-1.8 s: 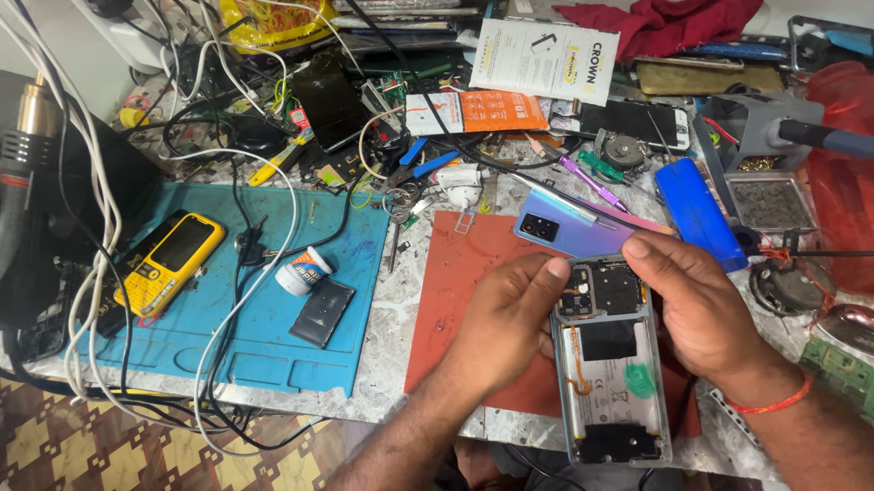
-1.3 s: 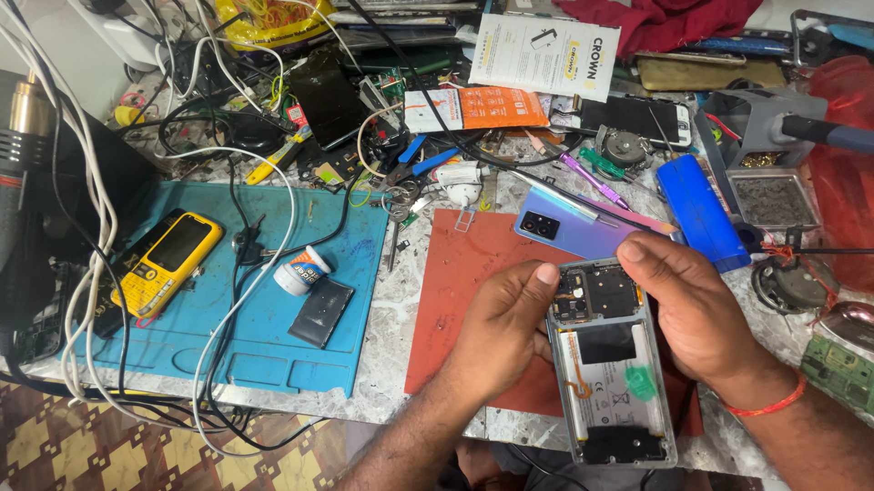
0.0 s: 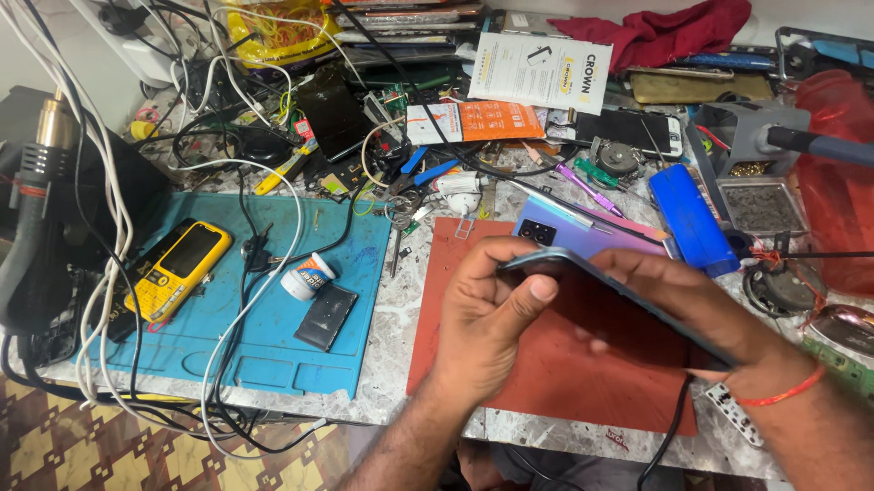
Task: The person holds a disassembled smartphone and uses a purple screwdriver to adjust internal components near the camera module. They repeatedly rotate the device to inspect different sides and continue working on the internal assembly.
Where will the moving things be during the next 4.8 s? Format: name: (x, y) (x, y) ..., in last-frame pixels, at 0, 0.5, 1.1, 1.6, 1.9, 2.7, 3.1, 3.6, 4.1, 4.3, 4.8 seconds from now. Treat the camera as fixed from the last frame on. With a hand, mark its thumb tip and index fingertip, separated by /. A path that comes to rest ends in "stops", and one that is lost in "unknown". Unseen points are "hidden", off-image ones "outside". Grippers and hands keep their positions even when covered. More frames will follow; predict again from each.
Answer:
opened smartphone with exposed internals: (615, 311) (606, 288) (609, 283) (608, 298) (611, 302) (581, 311) (567, 315) (561, 327) (578, 336) (570, 335) (608, 328)
left hand: (548, 284)/(541, 258) (602, 311)/(592, 279) (592, 294)/(580, 276) (582, 314)/(577, 291) (556, 313)/(554, 297) (536, 315)/(527, 304) (512, 316)/(507, 300) (503, 336)/(490, 318) (531, 349)/(529, 329) (523, 351)/(525, 329) (556, 348)/(548, 296)
right hand: (623, 272)/(579, 283) (633, 304)/(629, 273) (638, 317)/(637, 271) (621, 311)/(620, 282) (601, 337)/(601, 282) (565, 353)/(579, 283) (573, 333)/(585, 310) (589, 341)/(595, 314) (618, 350)/(623, 323) (616, 349)/(623, 325) (671, 350)/(680, 312)

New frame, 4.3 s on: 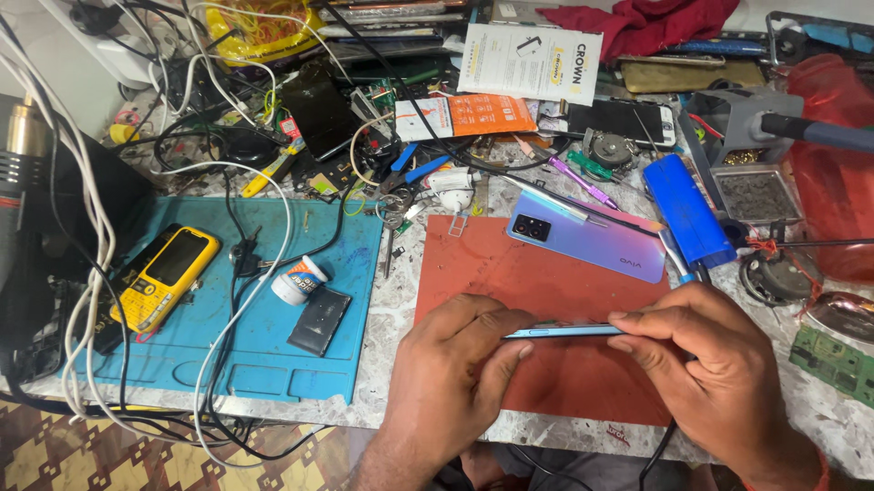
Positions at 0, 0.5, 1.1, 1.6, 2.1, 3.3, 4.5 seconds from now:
opened smartphone with exposed internals: (567, 331) (605, 323) (608, 328) (590, 322) (572, 322) (593, 324) (597, 314)
left hand: (521, 349)/(522, 327) (553, 346)/(544, 294) (589, 343)/(578, 322) (567, 337)/(557, 319) (553, 357)/(549, 318) (534, 340)/(535, 328) (569, 333)/(570, 306)
right hand: (614, 343)/(619, 319) (669, 343)/(677, 305) (638, 371)/(659, 284) (629, 338)/(639, 297) (598, 333)/(602, 308) (611, 341)/(616, 303) (638, 351)/(657, 276)

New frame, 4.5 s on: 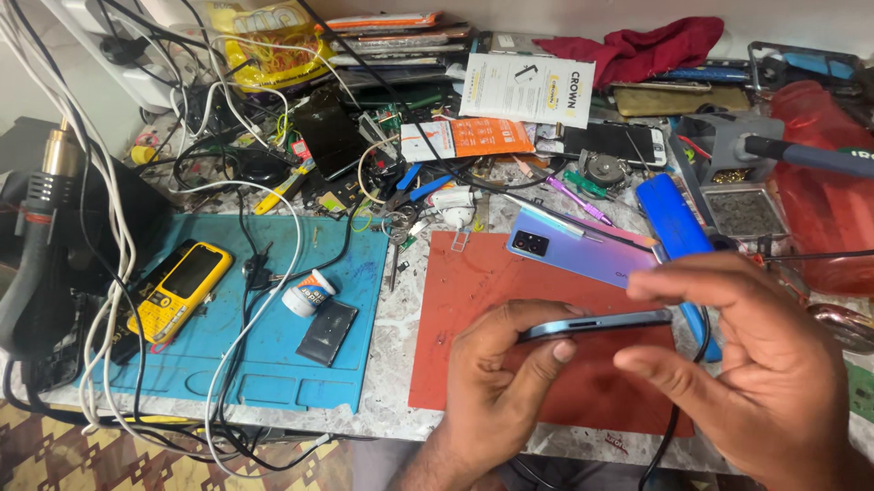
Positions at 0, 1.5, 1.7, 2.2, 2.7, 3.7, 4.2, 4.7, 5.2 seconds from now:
opened smartphone with exposed internals: (595, 325) (580, 338) (571, 337) (569, 335) (570, 331) stops
left hand: (569, 343)/(569, 317) (523, 346)/(516, 332) (522, 345)/(517, 332) (524, 342)/(518, 329) (506, 342)/(502, 317) (505, 343)/(502, 324) (514, 336)/(502, 325) (488, 327)/(499, 322) (486, 323)/(493, 309)
right hand: (635, 359)/(651, 287) (597, 363)/(600, 318) (597, 359)/(592, 331) (598, 354)/(590, 331) (597, 349)/(590, 325) (598, 348)/(592, 327) (597, 347)/(592, 325) (596, 348)/(592, 326) (623, 334)/(609, 307)

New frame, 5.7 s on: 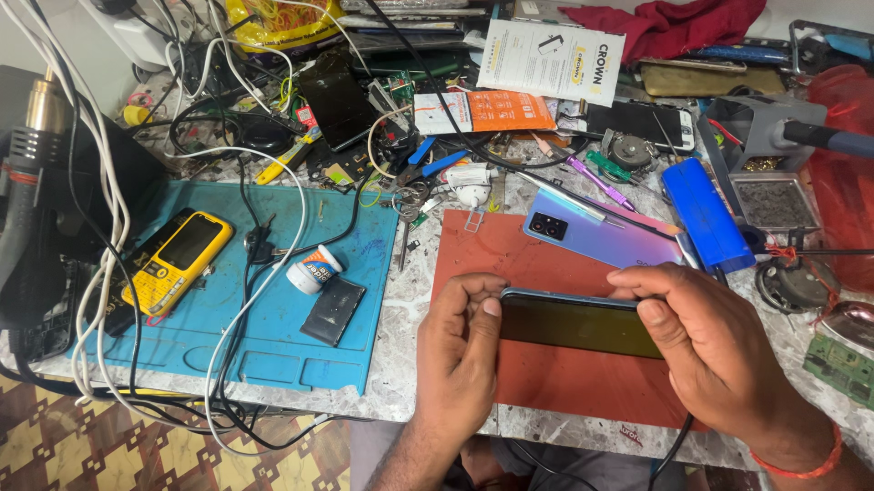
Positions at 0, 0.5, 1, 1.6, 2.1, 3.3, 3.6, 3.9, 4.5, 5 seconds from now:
opened smartphone with exposed internals: (587, 323) (588, 291) (593, 338) (616, 357) (622, 359) (556, 349) (540, 346) (551, 347) (536, 354) (587, 365)
left hand: (492, 300)/(504, 289) (510, 299)/(504, 269) (554, 349)/(541, 328) (623, 389)/(604, 358) (623, 391)/(603, 372) (526, 358)/(521, 348) (526, 352)/(520, 349) (527, 364)/(518, 336) (526, 366)/(509, 326) (586, 386)/(565, 354)
right hand: (641, 303)/(622, 281) (628, 290)/(616, 268) (628, 367)/(642, 312) (623, 389)/(638, 355) (638, 385)/(649, 356) (550, 361)/(550, 335) (550, 353)/(551, 344) (549, 360)/(552, 336) (546, 358)/(547, 343) (610, 386)/(615, 357)

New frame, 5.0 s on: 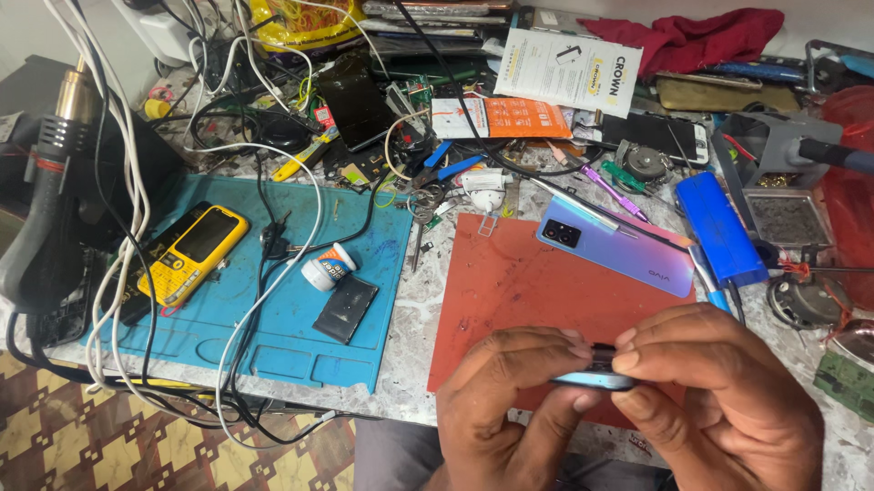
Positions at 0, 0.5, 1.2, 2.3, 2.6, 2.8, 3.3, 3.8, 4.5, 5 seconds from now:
opened smartphone with exposed internals: (597, 372) (611, 376) (620, 378) (602, 376) (604, 378) (607, 379) (584, 366) (684, 337) (663, 330) (599, 343)
left hand: (595, 392)/(575, 361) (624, 398)/(600, 369) (626, 408)/(601, 381) (559, 385)/(559, 354) (571, 393)/(562, 366) (566, 383)/(561, 365) (577, 391)/(569, 370) (582, 432)/(538, 305) (565, 403)/(531, 288) (512, 397)/(516, 301)
right hand: (619, 393)/(625, 365) (644, 395)/(647, 366) (634, 399)/(646, 376) (628, 396)/(637, 356) (619, 394)/(629, 354) (600, 405)/(615, 352) (597, 381)/(601, 361) (625, 420)/(624, 427) (600, 395)/(595, 394) (565, 404)/(548, 385)

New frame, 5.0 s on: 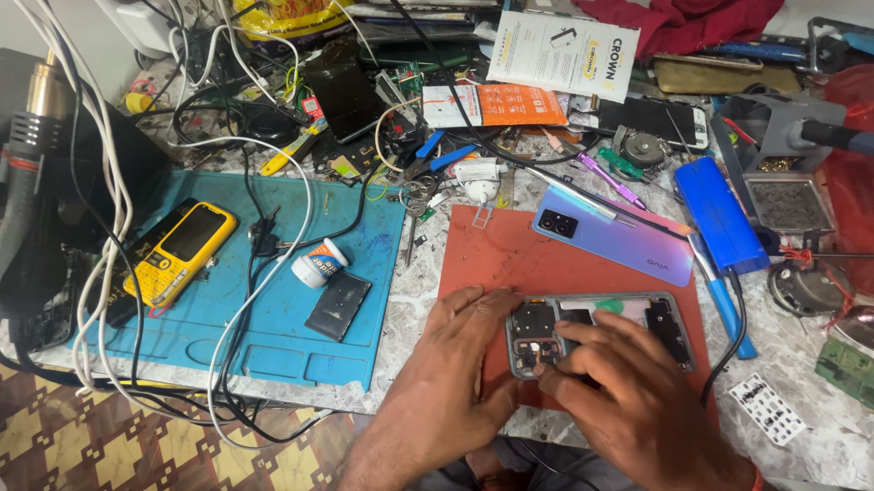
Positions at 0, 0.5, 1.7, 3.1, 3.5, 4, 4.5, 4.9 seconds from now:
opened smartphone with exposed internals: (598, 334) (594, 327) (600, 323) (583, 310) (585, 311) (587, 311) (591, 323) (605, 327)
slim silver and light-blue pen tool: (580, 196) (580, 196) (572, 206) (583, 220) stops
left hand: (511, 391)/(514, 293) (515, 380)/(516, 295) (514, 355)/(515, 282) (503, 345)/(508, 276) (510, 342)/(510, 275) (510, 343)/(510, 276) (515, 362)/(515, 289) (520, 364)/(521, 290)
right hand: (564, 395)/(548, 377) (554, 385)/(549, 361) (591, 231)/(589, 210) (586, 352)/(597, 332) (599, 342)/(603, 329) (598, 337)/(604, 330) (608, 318)/(610, 306) (621, 196)/(620, 173)

